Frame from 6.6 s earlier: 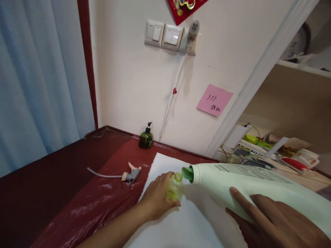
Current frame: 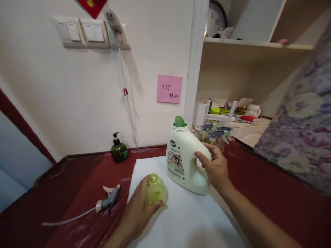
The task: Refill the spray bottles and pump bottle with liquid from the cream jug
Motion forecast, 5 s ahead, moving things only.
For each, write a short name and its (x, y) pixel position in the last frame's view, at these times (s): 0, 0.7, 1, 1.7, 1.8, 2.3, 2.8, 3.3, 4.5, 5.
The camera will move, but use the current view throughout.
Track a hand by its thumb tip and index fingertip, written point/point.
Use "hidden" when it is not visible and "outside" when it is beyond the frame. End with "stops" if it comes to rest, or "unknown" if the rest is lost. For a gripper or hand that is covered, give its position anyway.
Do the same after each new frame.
grey and peach trigger spray head with tube: (110, 199) (110, 199) (110, 199) (109, 196) (109, 196) (106, 134) (140, 157) (143, 161) (147, 166) (151, 166)
right hand: (196, 151)/(201, 144) (162, 192)/(161, 172) (157, 193)/(156, 174) (157, 194)/(156, 175) (157, 193)/(157, 175) (157, 193)/(156, 175) (155, 193)/(156, 174) (156, 193)/(156, 174) (157, 193)/(156, 173) (157, 193)/(161, 171)

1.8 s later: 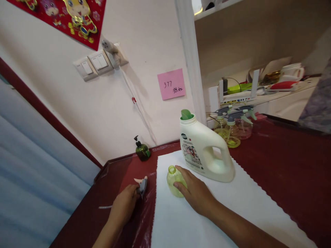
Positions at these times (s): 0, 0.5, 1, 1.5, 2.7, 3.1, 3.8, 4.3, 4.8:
grey and peach trigger spray head with tube: (142, 187) (124, 139) (157, 153) (161, 156) (166, 160) (169, 159) (171, 164) stops
left hand: (138, 192)/(141, 189) (134, 147)/(133, 143) (164, 157)/(162, 152) (168, 163)/(166, 157) (173, 166)/(172, 160) (175, 167)/(174, 161) (173, 171)/(175, 167) (176, 172)/(171, 168) (177, 172)/(172, 170)
right hand: (177, 182)/(175, 167) (177, 181)/(175, 167) (176, 182)/(174, 166) (175, 181)/(174, 165) (176, 182)/(174, 164) (177, 182)/(178, 163) (170, 165)/(173, 164) stops

